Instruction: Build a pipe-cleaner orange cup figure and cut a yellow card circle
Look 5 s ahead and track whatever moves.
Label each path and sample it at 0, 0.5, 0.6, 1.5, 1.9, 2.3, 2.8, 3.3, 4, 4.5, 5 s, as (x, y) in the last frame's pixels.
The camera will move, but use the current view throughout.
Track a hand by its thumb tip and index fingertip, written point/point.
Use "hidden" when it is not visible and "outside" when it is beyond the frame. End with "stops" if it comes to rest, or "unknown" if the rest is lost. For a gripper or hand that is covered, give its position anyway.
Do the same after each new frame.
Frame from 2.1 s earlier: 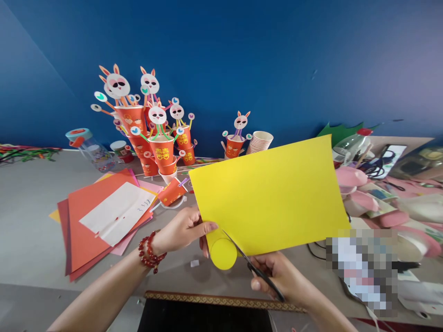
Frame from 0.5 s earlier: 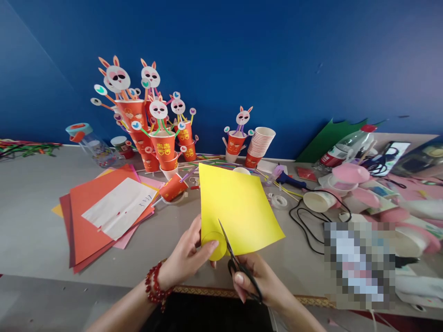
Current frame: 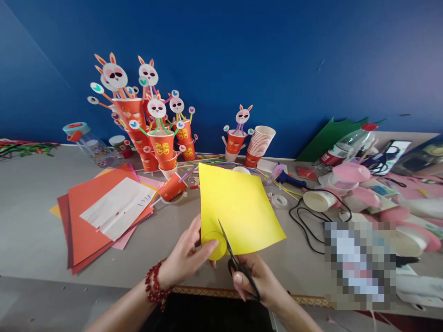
yellow card sheet: (237, 209) (240, 212) (241, 213) (239, 210) (236, 209) (236, 209) (239, 212) (240, 213) (244, 215) (245, 215) (245, 219)
black-handled scissors: (235, 261) (243, 266) (242, 266) (240, 261) (239, 260) (237, 262) (237, 265) (234, 265) (234, 266) (234, 264) (242, 274)
left hand: (219, 239)/(218, 216) (216, 237)/(216, 212) (218, 239)/(218, 214) (221, 237)/(218, 224) (219, 236)/(214, 222) (212, 234)/(212, 224) (206, 226)/(210, 230) (206, 226)/(208, 235) (208, 225)/(206, 237) (208, 224)/(206, 236) (207, 223)/(208, 231)
right hand: (233, 274)/(234, 283) (239, 274)/(247, 292) (239, 273)/(248, 291) (235, 267)/(242, 280) (233, 265)/(238, 277) (232, 271)/(241, 282) (232, 280)/(241, 287) (232, 282)/(238, 293) (232, 280)/(235, 290) (234, 280)/(238, 294) (244, 283)/(247, 306)

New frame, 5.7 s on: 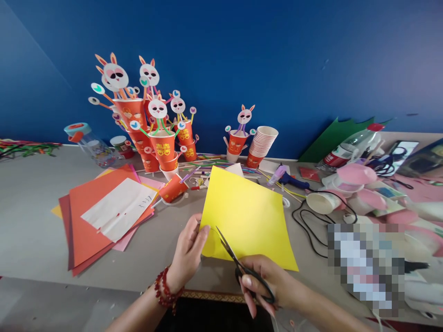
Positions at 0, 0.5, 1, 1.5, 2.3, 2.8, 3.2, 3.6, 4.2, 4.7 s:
yellow card sheet: (247, 219) (244, 214) (244, 214) (248, 212) (252, 216) (255, 217) (254, 217) (256, 217) (257, 219) (261, 220)
yellow card circle: (211, 243) (212, 244) (212, 244) (213, 244) (216, 249) (218, 251) stops
left hand: (207, 225)/(212, 220) (208, 226)/(212, 218) (207, 227)/(211, 216) (207, 227)/(212, 215) (213, 231)/(218, 217) (214, 232)/(220, 218) (214, 232)/(220, 218) (215, 232)/(221, 219) stops
right hand: (238, 276)/(245, 290) (238, 280)/(247, 288) (239, 280)/(246, 289) (241, 278)/(248, 288) (240, 280)/(253, 293) (237, 279)/(249, 284) (241, 277)/(247, 284) (241, 277)/(248, 286) (242, 278)/(252, 287) (243, 278)/(254, 285)

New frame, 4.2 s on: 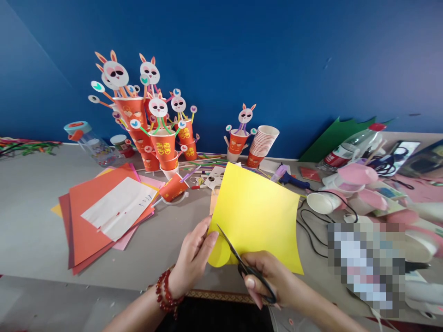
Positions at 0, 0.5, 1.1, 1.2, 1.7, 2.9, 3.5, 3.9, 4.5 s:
yellow card sheet: (258, 219) (261, 220) (261, 220) (261, 220) (256, 221) (267, 216) (267, 213) (269, 211) (265, 214)
black-handled scissors: (242, 263) (243, 263) (243, 263) (243, 263) (245, 261) (250, 258) (249, 252) stops
yellow card circle: (219, 252) (218, 252) (218, 251) (218, 251) (219, 247) (226, 247) (224, 243) stops
left hand: (216, 232)/(222, 218) (217, 231)/(224, 216) (218, 229)/(226, 214) (217, 230)/(226, 214) (218, 233)/(221, 221) (227, 235)/(229, 249) (226, 231)/(229, 245) (226, 230)/(229, 245) (226, 229)/(225, 244)
right hand: (243, 277)/(252, 287) (243, 278)/(254, 285) (243, 280)/(255, 282) (243, 280)/(255, 282) (243, 277)/(255, 280) (246, 285)/(259, 276) (242, 279)/(258, 270) stops

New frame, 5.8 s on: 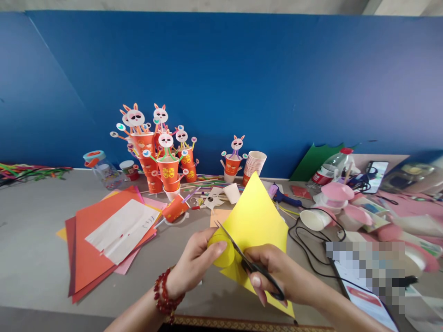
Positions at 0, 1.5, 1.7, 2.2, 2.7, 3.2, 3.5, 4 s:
yellow card sheet: (256, 235) (257, 247) (257, 244) (258, 244) (257, 244) stops
black-handled scissors: (246, 260) (237, 255) (237, 253) (238, 251) stops
yellow card circle: (222, 251) (215, 232) stops
left hand: (226, 241)/(226, 254) (216, 236)/(222, 234) (216, 235)/(223, 232) (217, 233)/(223, 228) (217, 234)/(223, 228) (217, 233)/(223, 232) stops
right hand: (243, 278)/(255, 279) (235, 265)/(236, 274) (234, 261)/(236, 271) (234, 259)/(237, 269) (237, 259)/(238, 270) (237, 258)/(241, 269) (236, 258)/(242, 270) (235, 259)/(245, 270)

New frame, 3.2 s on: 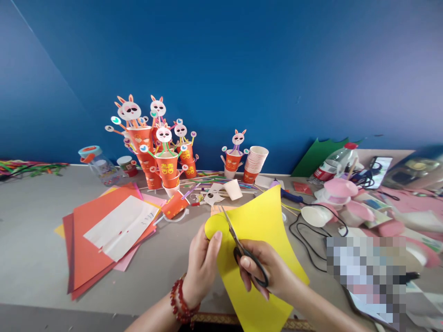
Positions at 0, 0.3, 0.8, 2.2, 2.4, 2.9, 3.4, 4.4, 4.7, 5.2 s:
yellow card sheet: (260, 242) (258, 242) (256, 243) (254, 279) (254, 282) (253, 285) (253, 286) (253, 283) (252, 283) (253, 279)
left hand: (218, 231)/(224, 230) (218, 232)/(225, 227) (219, 232)/(227, 229) (218, 233)/(225, 236) (218, 234)/(225, 236) (216, 235)/(222, 245) (217, 237)/(220, 248) (216, 235)/(221, 244) stops
right hand: (238, 258)/(243, 267) (238, 257)/(244, 269) (237, 259)/(247, 268) (234, 258)/(252, 264) (234, 258)/(253, 264) (237, 264)/(253, 265) (234, 264)/(252, 262) (240, 259)/(255, 261) (238, 258)/(255, 259) (238, 259)/(258, 258)

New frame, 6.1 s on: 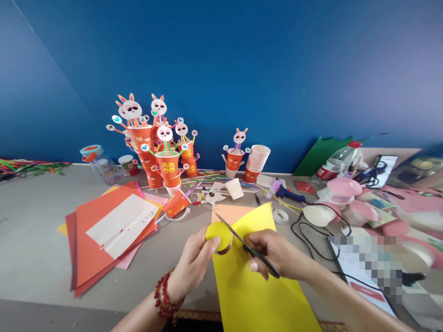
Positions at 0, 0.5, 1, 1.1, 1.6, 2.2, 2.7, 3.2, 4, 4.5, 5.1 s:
yellow card sheet: (257, 279) (258, 280) (258, 279) (258, 279) (256, 276) (256, 276) (256, 276) (256, 276) (253, 256) (102, 248) (126, 223)
black-handled scissors: (246, 244) (246, 244) (246, 244) (246, 244) (247, 243) (248, 237) (280, 225) (279, 248) (303, 257) (303, 245) (264, 247)
yellow card circle: (218, 236) (219, 238) (219, 238) (219, 238) (218, 237) (214, 235) (189, 229) (195, 233) stops
left hand: (219, 236)/(224, 250) (220, 237)/(226, 253) (220, 236)/(228, 253) (220, 236)/(228, 253) (220, 236)/(228, 250) (216, 235)/(226, 245) (190, 232)/(188, 232) (196, 240)/(202, 227) (205, 265)/(217, 252) (63, 230)/(67, 219) (160, 222)/(164, 210)
right hand: (243, 269)/(261, 258) (244, 266)/(264, 255) (246, 266)/(266, 253) (246, 266)/(267, 253) (245, 265)/(267, 249) (242, 251)/(263, 248) (268, 230)/(273, 227) (273, 254)/(278, 245) (292, 246)/(294, 246) (285, 250)/(291, 248) (256, 254)/(261, 258)

